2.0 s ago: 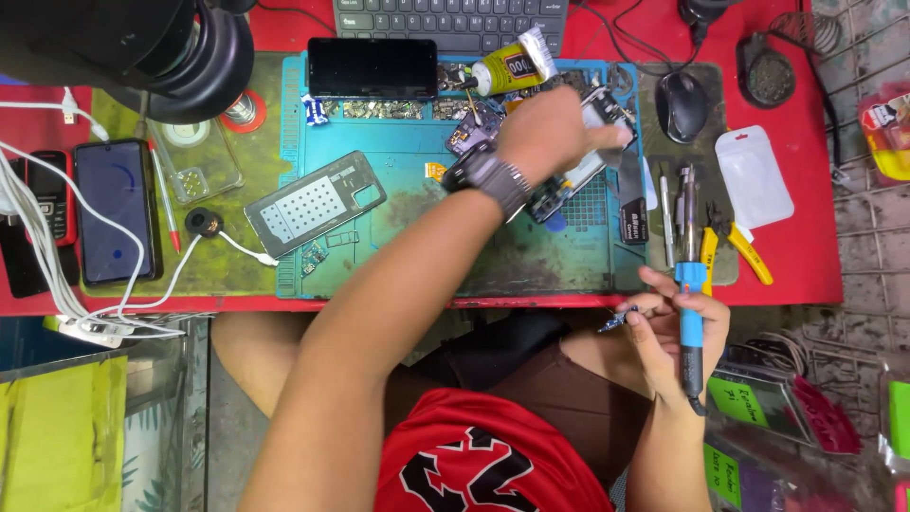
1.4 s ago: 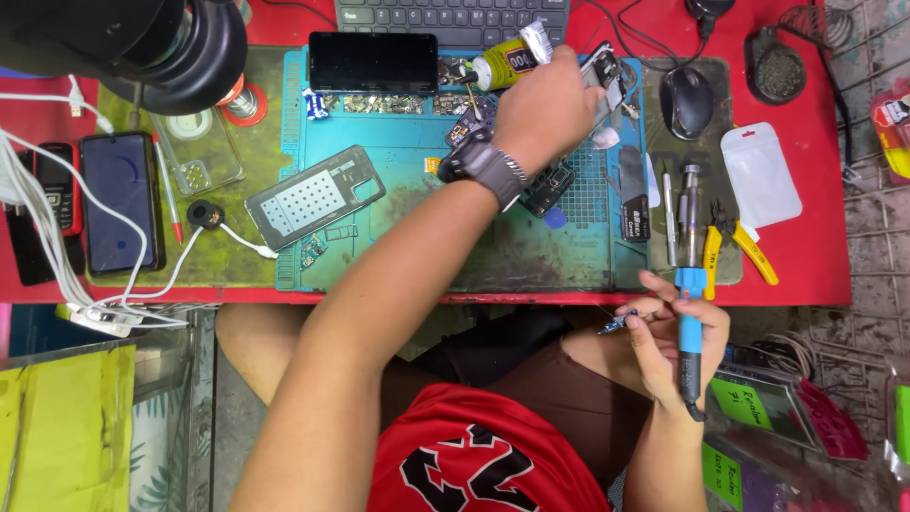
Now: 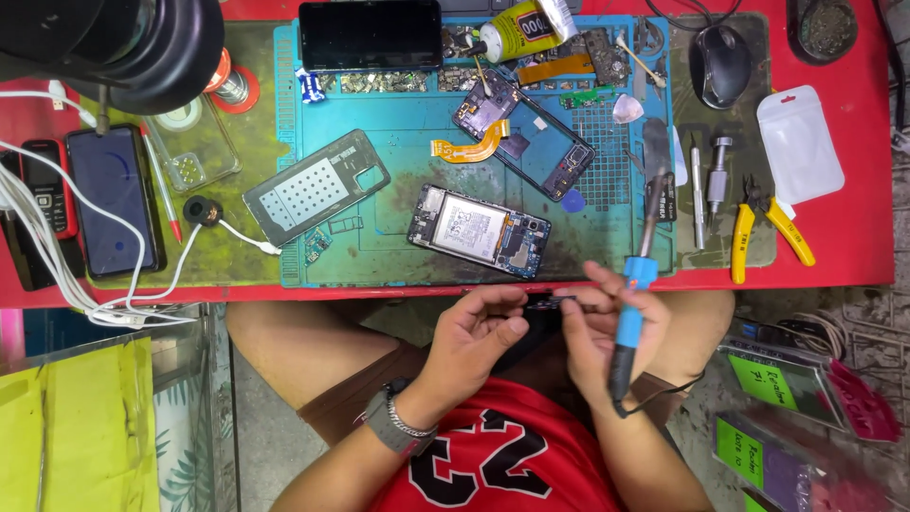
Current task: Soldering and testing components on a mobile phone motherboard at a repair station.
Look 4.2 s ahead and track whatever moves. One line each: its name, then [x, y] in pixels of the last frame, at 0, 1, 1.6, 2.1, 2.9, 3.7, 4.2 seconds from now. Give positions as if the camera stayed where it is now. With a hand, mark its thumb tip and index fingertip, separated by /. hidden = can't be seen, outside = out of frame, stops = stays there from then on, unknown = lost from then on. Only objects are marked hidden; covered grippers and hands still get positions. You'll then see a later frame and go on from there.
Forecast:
blue-handled soldering iron: [640, 276] [609, 291] [634, 240] [633, 243] [570, 220] [556, 213] [567, 214]
opened phone with exposed motherboard: [479, 230] [479, 230] [486, 235] [486, 236] [486, 234] [489, 234] [498, 235]
left hand: [526, 323]/[520, 291] [487, 246]/[487, 244] [467, 230]/[475, 216] [484, 228]/[479, 224] [484, 217]/[482, 220] [482, 224]/[481, 225] [510, 242]/[510, 225]
right hand: [567, 305]/[625, 297] [569, 327]/[586, 311] [680, 290]/[642, 242] [675, 291]/[639, 247] [523, 241]/[530, 243] [513, 238]/[519, 238] [518, 236]/[527, 238]

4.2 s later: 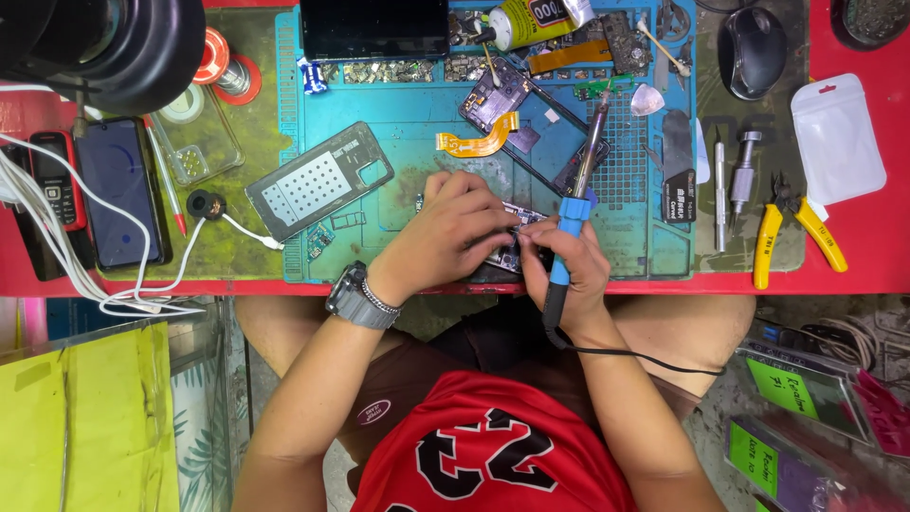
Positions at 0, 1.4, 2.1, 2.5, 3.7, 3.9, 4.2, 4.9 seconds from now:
blue-handled soldering iron: [573, 215] [715, 276] [548, 211] [542, 211] outside [909, 88] [749, 232] [607, 220]
left hand: [513, 242]/[514, 224] [487, 227]/[480, 240] [502, 231]/[505, 227] [502, 232]/[503, 230] [498, 226]/[495, 227] [498, 230]/[494, 227] [496, 229]/[493, 228] [495, 230]/[484, 236]
right hand: [522, 236]/[530, 239] [709, 312]/[724, 282] [517, 237]/[516, 229] [520, 234]/[510, 230] outside outside/[907, 178] [817, 286]/[794, 219] [627, 247]/[633, 207]

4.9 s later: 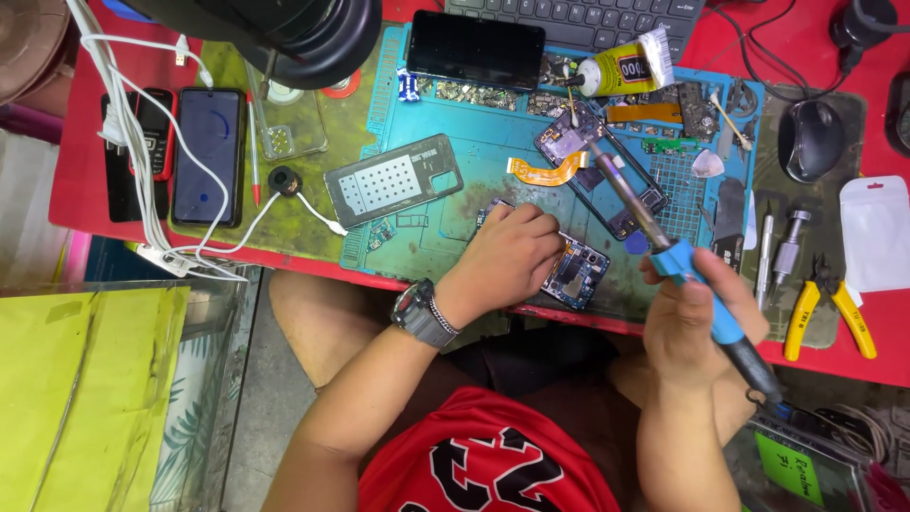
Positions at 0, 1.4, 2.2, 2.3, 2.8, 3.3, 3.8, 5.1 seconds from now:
blue-handled soldering iron: [675, 263] [440, 77] [441, 77] [441, 76] [734, 148] [715, 251] [701, 326] [707, 317]
opened phone with exposed motherboard: [549, 260] [557, 255] [560, 258] [558, 256] [559, 264] [568, 269] [569, 265] [569, 261]
left hand: [558, 255]/[545, 258] [569, 252]/[563, 255] [568, 252]/[564, 253] [569, 252]/[564, 253] [571, 260]/[561, 267] [578, 265]/[569, 266] [572, 254]/[567, 259] [569, 250]/[570, 259]
right hand: [694, 290]/[702, 256] [444, 70]/[448, 65] [443, 71]/[450, 67] [445, 70]/[450, 64] [753, 157]/[773, 135] unknown

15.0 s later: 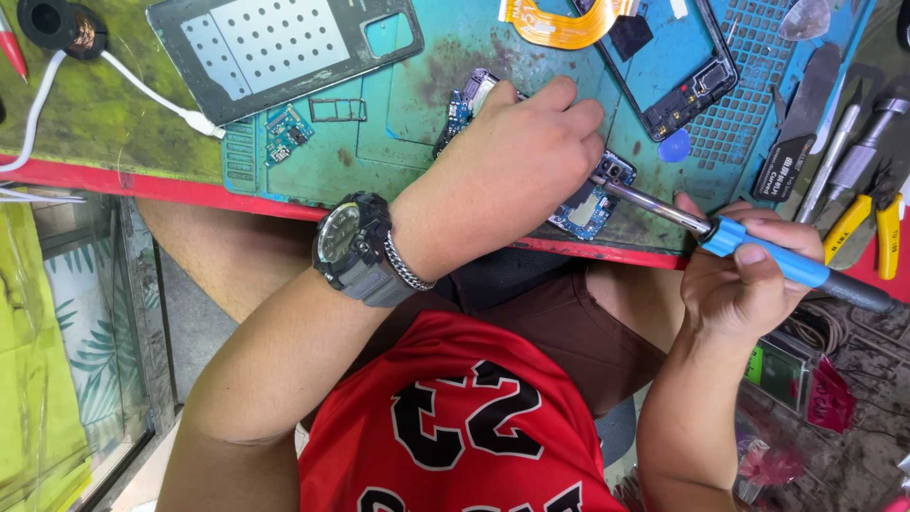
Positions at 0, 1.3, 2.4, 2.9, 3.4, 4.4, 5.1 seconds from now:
left hand: [564, 160]/[573, 158] [558, 162]/[569, 160] [562, 163]/[556, 171] stops

